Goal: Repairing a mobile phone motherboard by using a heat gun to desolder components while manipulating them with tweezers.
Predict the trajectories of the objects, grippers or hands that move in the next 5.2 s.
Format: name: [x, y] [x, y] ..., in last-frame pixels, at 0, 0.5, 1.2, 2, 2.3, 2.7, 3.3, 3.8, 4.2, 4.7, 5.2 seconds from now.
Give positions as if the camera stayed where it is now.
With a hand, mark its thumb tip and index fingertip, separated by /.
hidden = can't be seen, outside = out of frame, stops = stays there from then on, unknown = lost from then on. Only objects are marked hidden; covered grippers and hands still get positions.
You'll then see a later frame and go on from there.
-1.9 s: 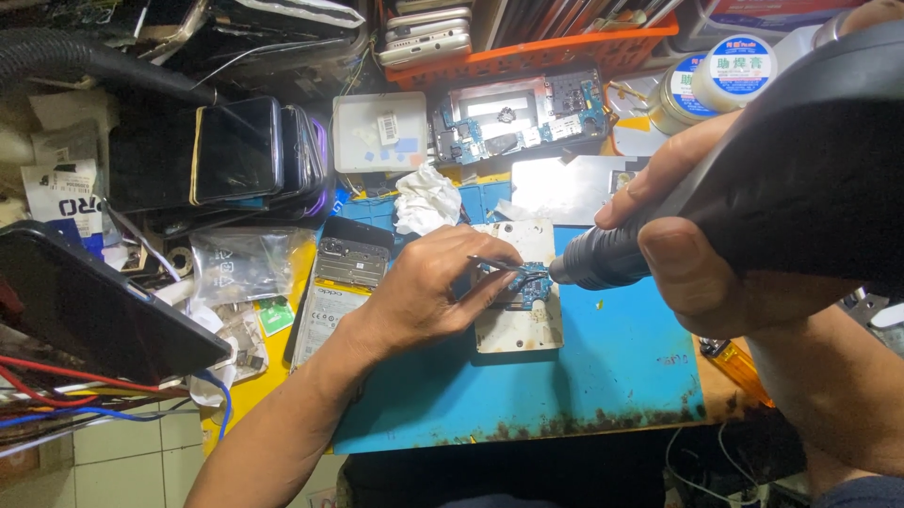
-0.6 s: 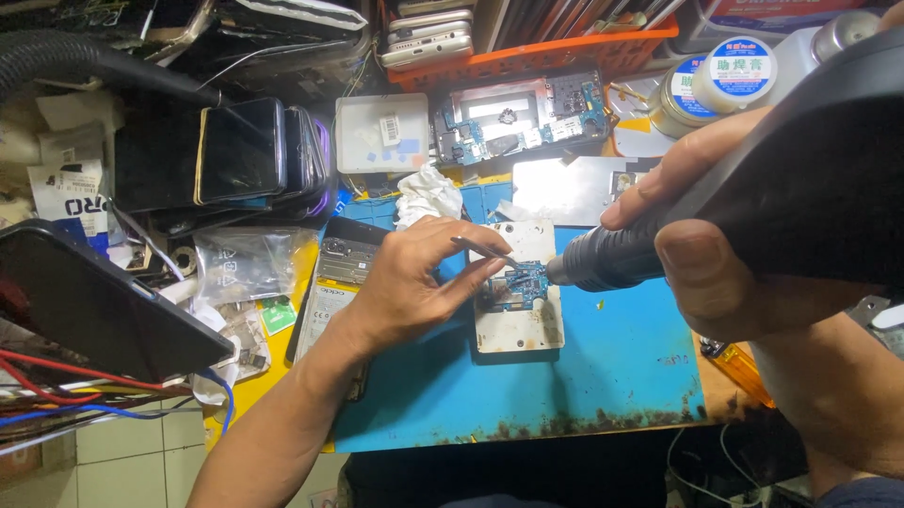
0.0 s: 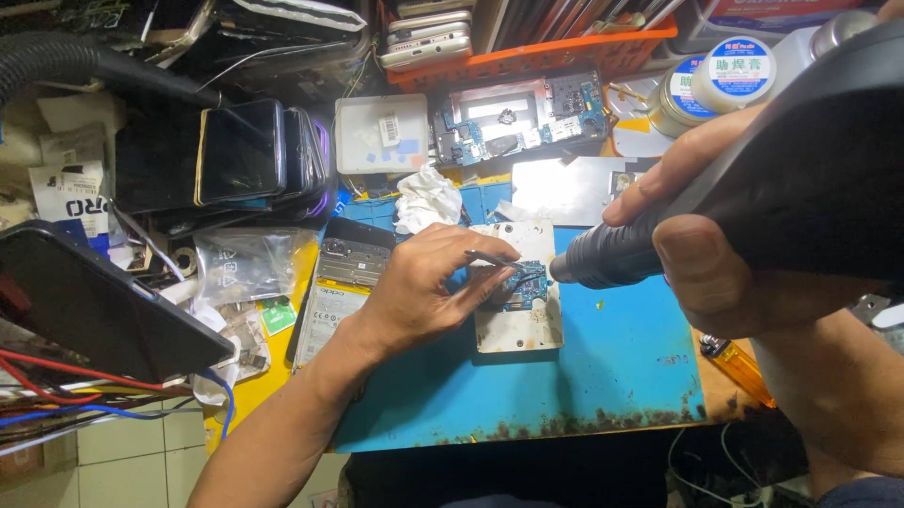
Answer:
black hot air gun: [749, 190] [745, 194] [740, 196] [738, 197] [736, 198] [735, 198] [728, 197] [726, 196] [728, 195] [734, 195] [755, 186]
curved metal tweezers: [500, 262] [502, 264] [503, 265] [504, 266] [505, 266] [505, 266] [505, 267] [505, 266] [504, 266] [486, 246] [463, 236]
left hand: [509, 279]/[512, 259] [511, 279]/[512, 262] [511, 278]/[512, 261] [513, 280]/[514, 263] [514, 279]/[515, 262] [515, 279]/[514, 264] [516, 279]/[515, 264] [517, 277]/[516, 262] [518, 278]/[517, 265] [501, 261]/[502, 241] [479, 237]/[486, 234]
right hand: [665, 212]/[665, 198] [658, 210]/[656, 200] [641, 210]/[641, 204] [644, 217]/[637, 199] [641, 217]/[643, 202] [642, 213]/[639, 199] [635, 212]/[639, 200] [626, 217]/[632, 202] [633, 216]/[640, 196] [646, 208]/[649, 197] [685, 188]/[673, 175]

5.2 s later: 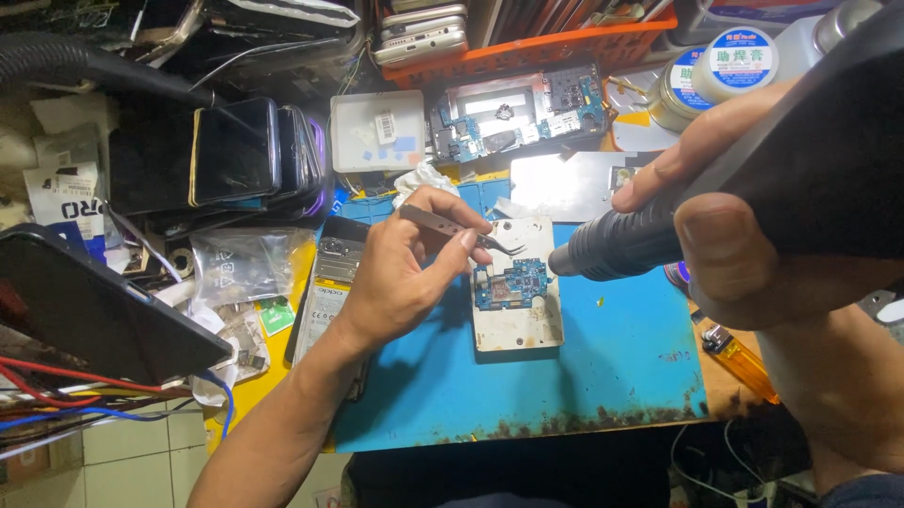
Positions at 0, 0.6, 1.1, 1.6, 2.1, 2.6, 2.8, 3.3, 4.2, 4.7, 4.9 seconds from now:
curved metal tweezers: [459, 233] [464, 228] [462, 233] [475, 252] [493, 270] [494, 270] stops
left hand: [475, 234]/[483, 231] [483, 234]/[475, 225] [467, 223]/[461, 218] [455, 266]/[467, 251] [486, 276]/[485, 260] [484, 279]/[485, 262] [486, 280]/[484, 264] [489, 277]/[485, 263] [488, 276]/[482, 267] stops
right hand: [684, 182]/[672, 169] [676, 189]/[671, 162] [676, 193]/[659, 171] [682, 193]/[658, 177] [703, 175]/[674, 180] [677, 194]/[660, 175] [679, 186]/[667, 172] [669, 197]/[662, 175] [677, 199]/[670, 186] [675, 195]/[663, 185] [671, 205]/[665, 179]

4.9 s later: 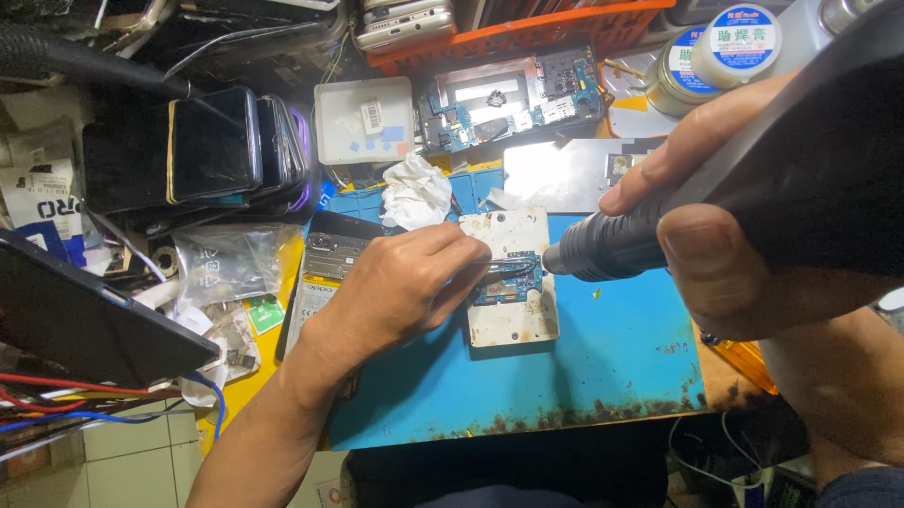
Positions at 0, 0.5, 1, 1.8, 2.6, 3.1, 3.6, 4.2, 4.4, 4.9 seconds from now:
black hot air gun: [751, 185] [737, 188] [738, 188] [737, 189] [738, 190] [743, 189] [742, 188] [740, 187] stops
right hand: [671, 197]/[664, 168] [643, 207]/[644, 174] [654, 202]/[659, 175] [649, 202]/[648, 173] [648, 205]/[652, 170] [658, 202]/[653, 187] [661, 198]/[657, 175] [653, 206]/[656, 166] [648, 204]/[652, 169] [646, 202]/[651, 168]

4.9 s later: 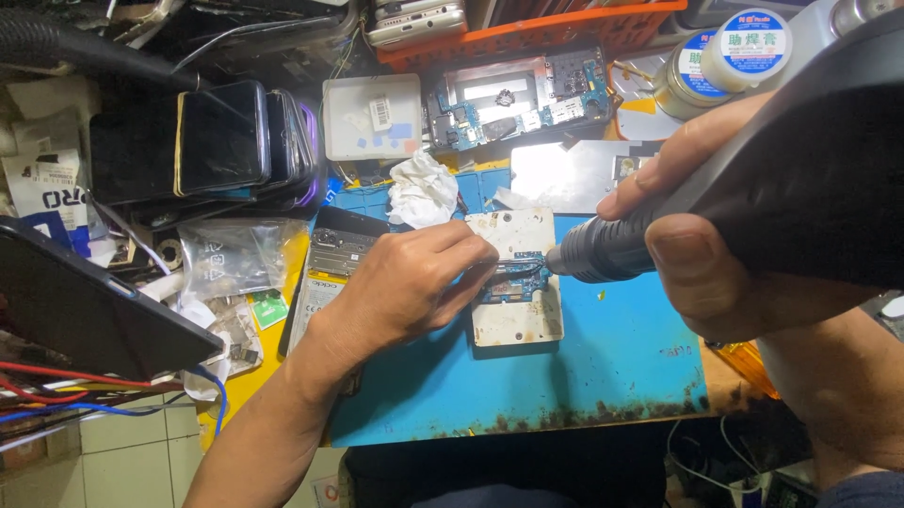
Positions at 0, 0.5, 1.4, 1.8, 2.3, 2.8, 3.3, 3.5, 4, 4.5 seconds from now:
curved metal tweezers: [501, 267] [500, 266] [495, 263] [496, 265] [498, 264] [492, 261] [479, 252] [479, 252] [479, 252] [495, 262]
left hand: [489, 273]/[479, 264] [489, 272]/[479, 263] [482, 269]/[477, 261] [488, 272]/[480, 262] [490, 273]/[482, 264] [479, 265]/[476, 258] [469, 255]/[466, 249] [473, 260]/[467, 248] [469, 259]/[466, 249] [489, 268]/[481, 259]

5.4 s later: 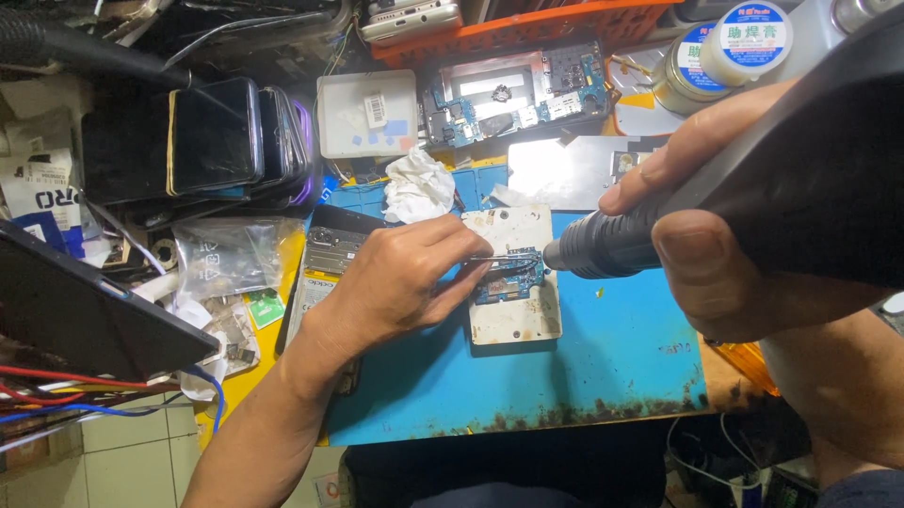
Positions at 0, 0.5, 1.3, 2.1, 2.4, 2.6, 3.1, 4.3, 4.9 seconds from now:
black hot air gun: [749, 188] [747, 188] [745, 188] [743, 188] [745, 188] [746, 186] [744, 186] [846, 104] outside
curved metal tweezers: [492, 261] [491, 260] [491, 261] [492, 262] [491, 259] [492, 261] [494, 261] [484, 201] [582, 160]
left hand: [483, 266]/[478, 259] [482, 266]/[479, 259] [482, 266]/[477, 259] [485, 266]/[477, 259] [484, 265]/[477, 258] [485, 268]/[479, 258] [483, 268]/[473, 261] [473, 222]/[488, 197] [571, 175]/[571, 158]
right hand: [671, 205]/[666, 164] [668, 197]/[668, 172] [660, 196]/[655, 174] [661, 204]/[657, 173] [663, 199]/[662, 175] [668, 200]/[665, 172] [670, 197]/[657, 179] outside outside

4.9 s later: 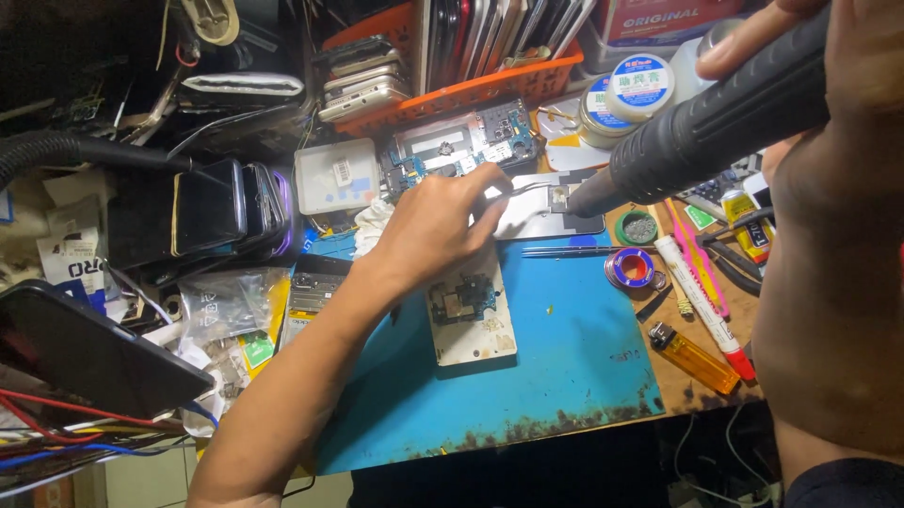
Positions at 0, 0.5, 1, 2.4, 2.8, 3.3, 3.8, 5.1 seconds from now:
black hot air gun: [713, 130] [722, 133] [709, 134] [568, 186] [562, 187] [557, 188] [559, 188] [564, 194]
curved metal tweezers: [511, 193] [529, 197] [532, 197] [443, 301] [446, 299] [443, 300] [436, 295] [429, 289]
left hand: [503, 206]/[503, 193] [519, 198]/[515, 189] [511, 198]/[520, 205] [433, 299]/[437, 297] [438, 299]/[442, 298] [431, 298]/[438, 302] [430, 300]/[428, 294] [428, 296]/[434, 291]
right hand: outside/[742, 41] outside/[755, 45] outside/[761, 38] [510, 198]/[524, 201] [498, 211]/[511, 214] [496, 211]/[508, 217] [503, 212]/[515, 209] [489, 218]/[502, 223]

